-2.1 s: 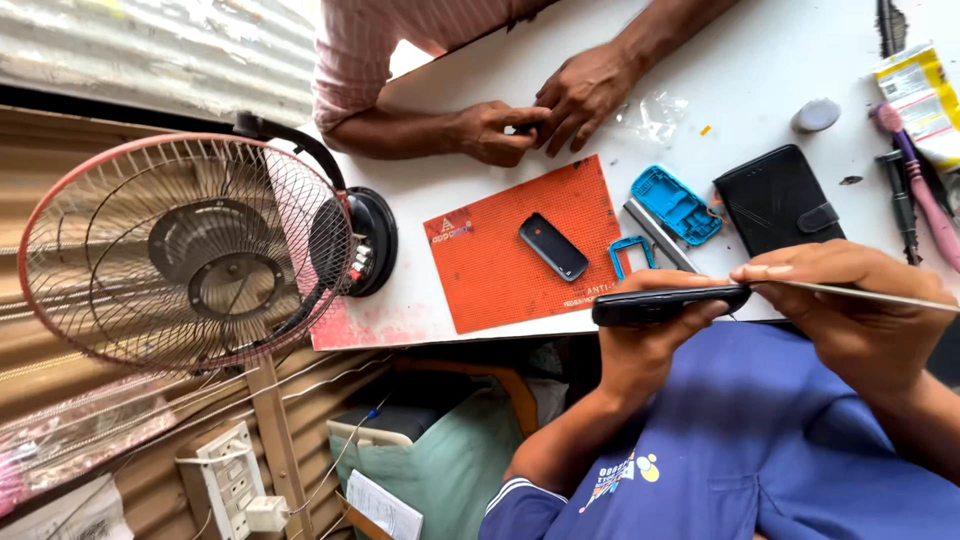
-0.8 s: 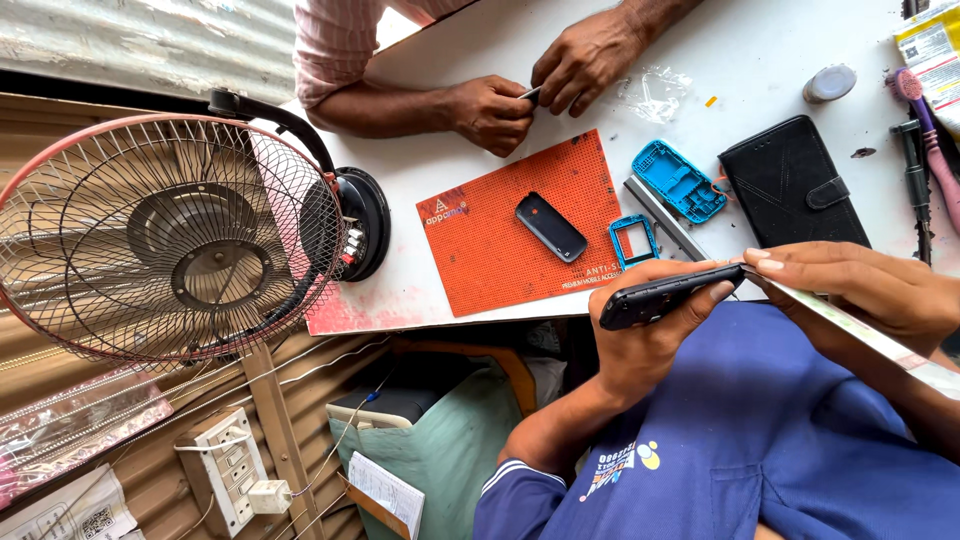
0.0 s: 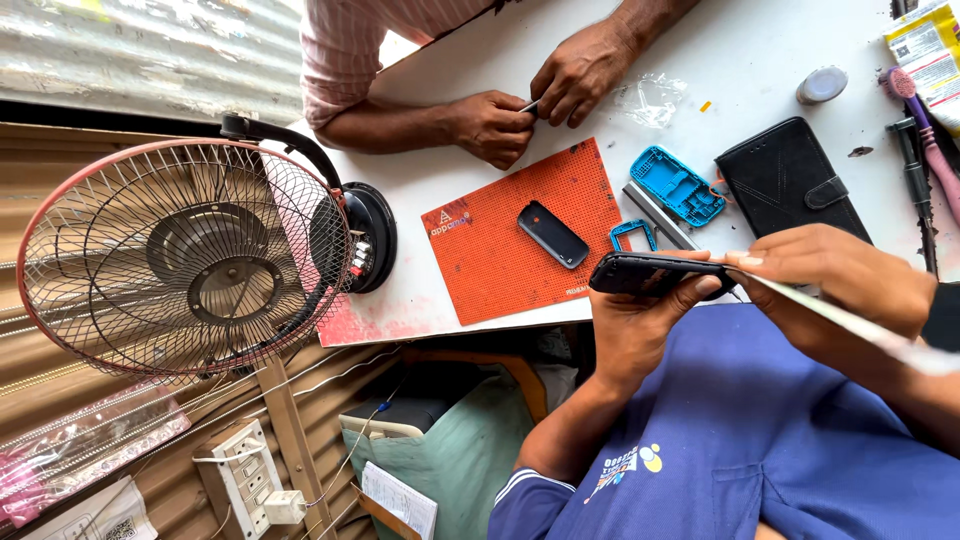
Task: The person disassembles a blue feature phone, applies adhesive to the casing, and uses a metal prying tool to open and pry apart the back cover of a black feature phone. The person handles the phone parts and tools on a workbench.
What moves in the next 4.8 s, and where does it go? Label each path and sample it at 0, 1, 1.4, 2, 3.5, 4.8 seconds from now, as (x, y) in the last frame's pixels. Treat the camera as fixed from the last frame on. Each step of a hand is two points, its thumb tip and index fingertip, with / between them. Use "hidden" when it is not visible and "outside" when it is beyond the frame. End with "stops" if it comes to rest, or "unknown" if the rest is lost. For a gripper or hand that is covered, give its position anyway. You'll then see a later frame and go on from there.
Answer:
flat metal prying tool: (840, 316) (826, 280) (814, 309) (805, 270) (765, 340) (816, 325)
left hand: (709, 285)/(701, 253) (705, 284)/(703, 255) (679, 279)/(682, 253) (686, 282)/(691, 258) (687, 279)/(673, 246) (701, 289)/(694, 255)
right hand: (738, 275)/(749, 257) (734, 267)/(742, 256) (715, 271)/(729, 251) (724, 272)/(727, 254) (710, 274)/(719, 259) (713, 268)/(721, 246)

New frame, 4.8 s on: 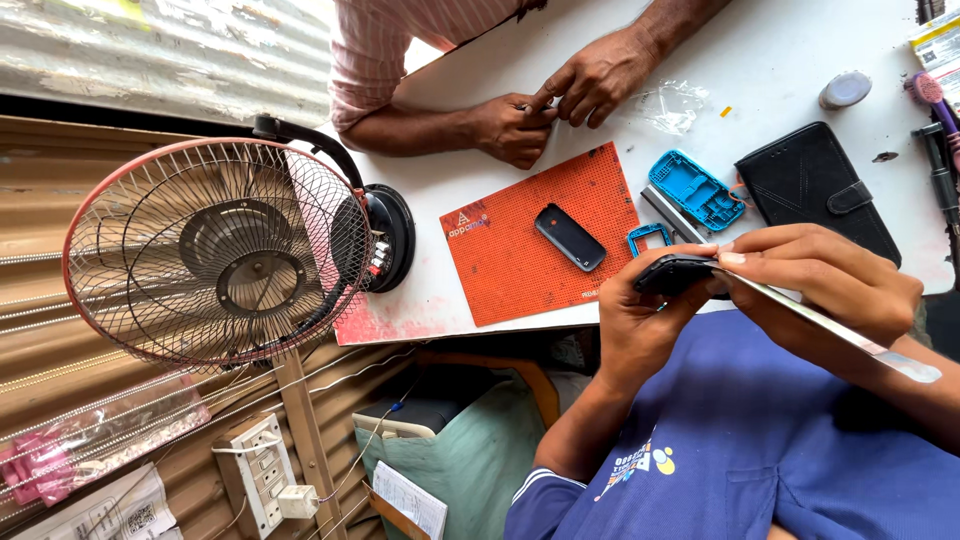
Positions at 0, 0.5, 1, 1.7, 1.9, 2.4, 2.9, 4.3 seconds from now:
black feature phone: (677, 274) (679, 273) (701, 280) (689, 282) (686, 282) (693, 280) (712, 358) (714, 357)
flat metal prying tool: (828, 326) (803, 321) (823, 225) (830, 302) (803, 328) (799, 326) (819, 396) (821, 421)
left hand: (715, 290)/(708, 257) (721, 281)/(712, 247) (716, 290)/(707, 264) (723, 295)/(700, 256) (724, 289)/(701, 252) (719, 286)/(698, 250) (737, 371)/(717, 335) (737, 374)/(719, 344)
right hand: (725, 269)/(733, 247) (713, 262)/(731, 248) (733, 258)/(732, 249) (720, 260)/(746, 250) (717, 266)/(736, 252) (722, 263)/(724, 248) (741, 340)/(746, 320) (755, 351)/(748, 325)

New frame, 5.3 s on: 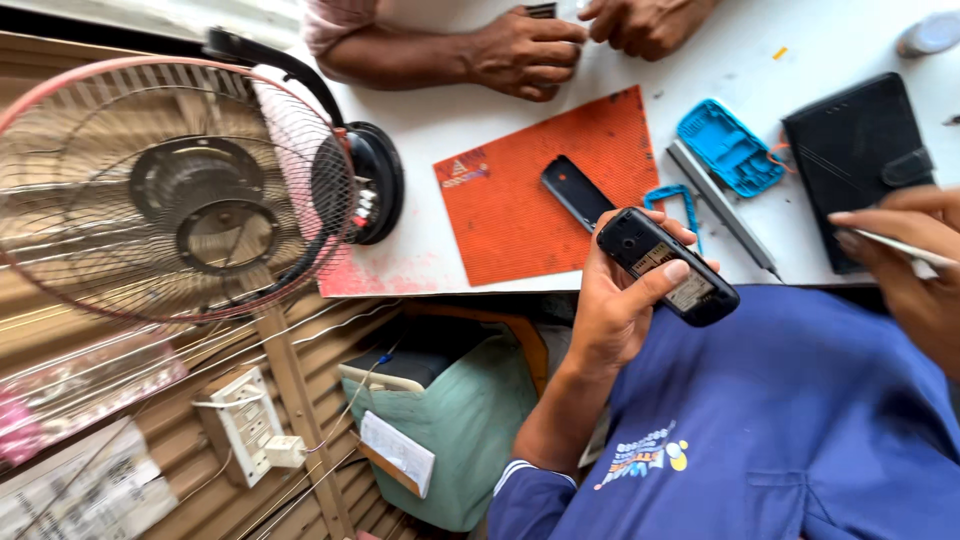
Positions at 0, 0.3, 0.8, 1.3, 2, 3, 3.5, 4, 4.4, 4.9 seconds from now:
black feature phone: (667, 267) (658, 250) (654, 240) (759, 313) (782, 328) (731, 360) (722, 379) (724, 374) (744, 324) (768, 335)
flat metal prying tool: (905, 249) (881, 220) (828, 296) (954, 253) (959, 326) (882, 367) (836, 354) (857, 377) (924, 283) (832, 207)
left hand: (680, 269)/(662, 229) (659, 251)/(634, 224) (640, 239)/(620, 205) (740, 331)/(722, 293) (776, 340)/(794, 295) (723, 375)/(746, 333) (715, 392)/(744, 352) (717, 388)/(742, 356) (736, 338)/(754, 285) (781, 345)/(774, 271)
right hand: (848, 245)/(850, 228) (873, 262)/(879, 243) (824, 338)/(817, 309) (860, 292)/(845, 275) (871, 319)/(848, 295) (806, 372)/(783, 340) (801, 386)/(773, 365) (814, 387)/(780, 369) (834, 331)/(816, 310) (813, 285)/(795, 269)

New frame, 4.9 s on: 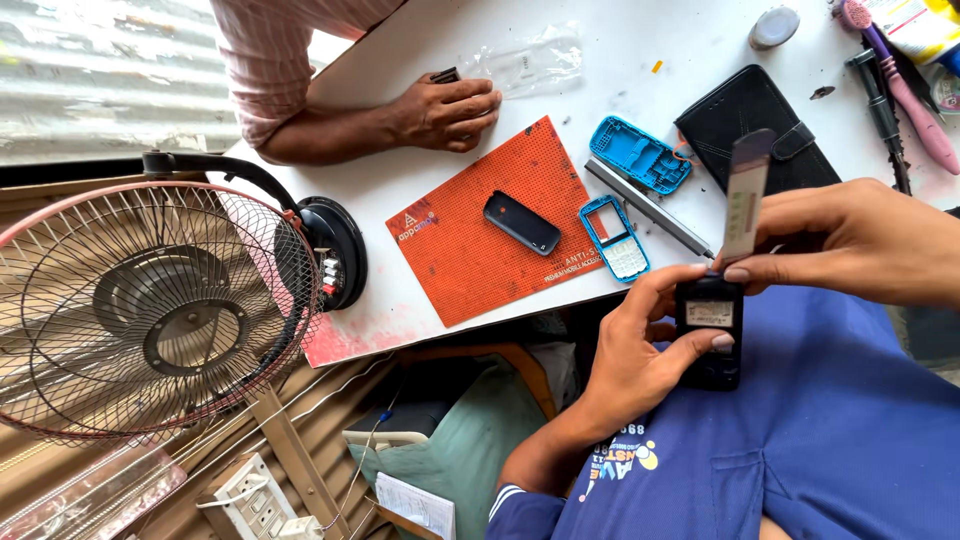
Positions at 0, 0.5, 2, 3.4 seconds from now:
black feature phone: (710, 330) (709, 340) (702, 350) (720, 369)
flat metal prying tool: (744, 199) (721, 263) (824, 350) (768, 293)
left hand: (723, 338)/(701, 270) (714, 334)/(700, 280) (706, 346)/(695, 314) (730, 380)/(728, 351)
right hand: (746, 274)/(729, 261) (738, 296)/(712, 268) (778, 350)/(737, 303) (783, 360)/(760, 345)

